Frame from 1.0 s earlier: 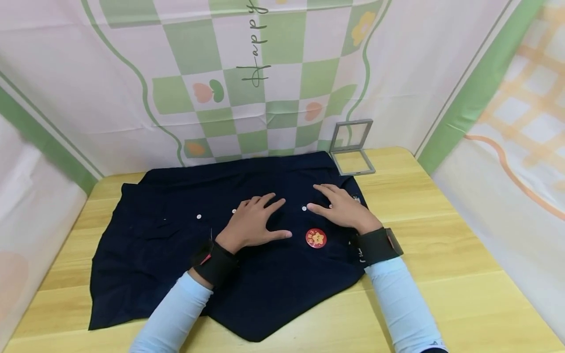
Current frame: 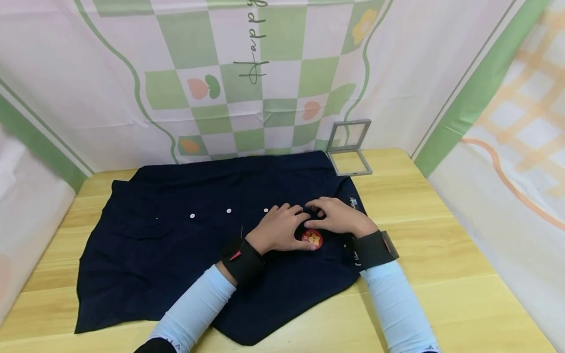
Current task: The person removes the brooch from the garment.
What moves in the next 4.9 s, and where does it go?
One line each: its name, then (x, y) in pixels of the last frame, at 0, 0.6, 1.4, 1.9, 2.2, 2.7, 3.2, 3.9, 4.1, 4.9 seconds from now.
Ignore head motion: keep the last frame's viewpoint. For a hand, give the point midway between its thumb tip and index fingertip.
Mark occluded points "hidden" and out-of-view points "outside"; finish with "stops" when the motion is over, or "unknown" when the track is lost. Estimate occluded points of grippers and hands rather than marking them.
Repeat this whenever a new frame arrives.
left hand: (322, 232) (319, 240) (317, 241) (317, 243) (316, 243) (317, 243) (314, 245) (315, 244) (315, 243) (325, 242)
right hand: (316, 217) (319, 234) (320, 235) (321, 243) (323, 249) stops

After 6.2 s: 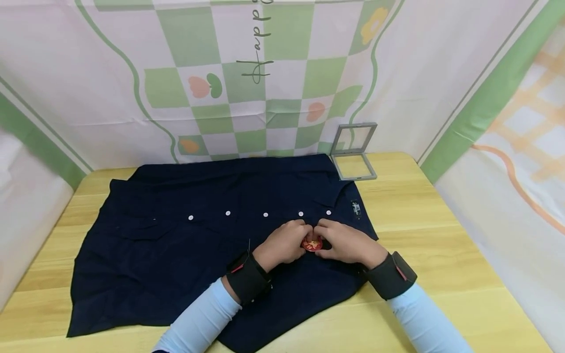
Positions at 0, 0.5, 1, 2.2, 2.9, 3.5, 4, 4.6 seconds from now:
left hand: (318, 249) (319, 245) (318, 244) (314, 244) (312, 242) stops

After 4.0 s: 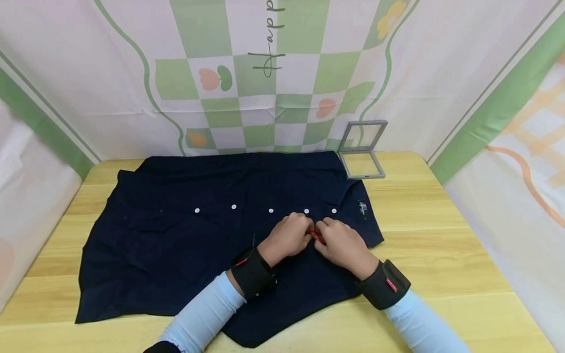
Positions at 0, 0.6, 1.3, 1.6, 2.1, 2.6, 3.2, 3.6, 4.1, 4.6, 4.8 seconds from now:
right hand: (327, 239) (328, 240) (328, 239) (328, 239) (328, 239) (328, 240) (328, 238) (328, 239) (343, 230) (334, 236) (333, 235)

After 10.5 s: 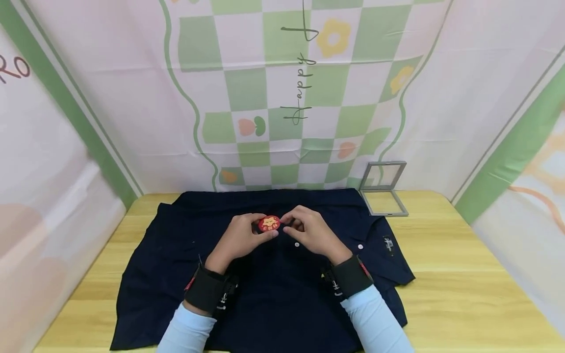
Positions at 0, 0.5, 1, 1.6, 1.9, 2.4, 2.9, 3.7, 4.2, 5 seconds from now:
left hand: (281, 226) (284, 227) (284, 226) (282, 226) (281, 225) (279, 221) (275, 216) (268, 212) (276, 216) (276, 218)
right hand: (292, 227) (287, 231) (292, 223) (293, 221) (292, 222) (292, 218) (285, 215) (281, 219) stops

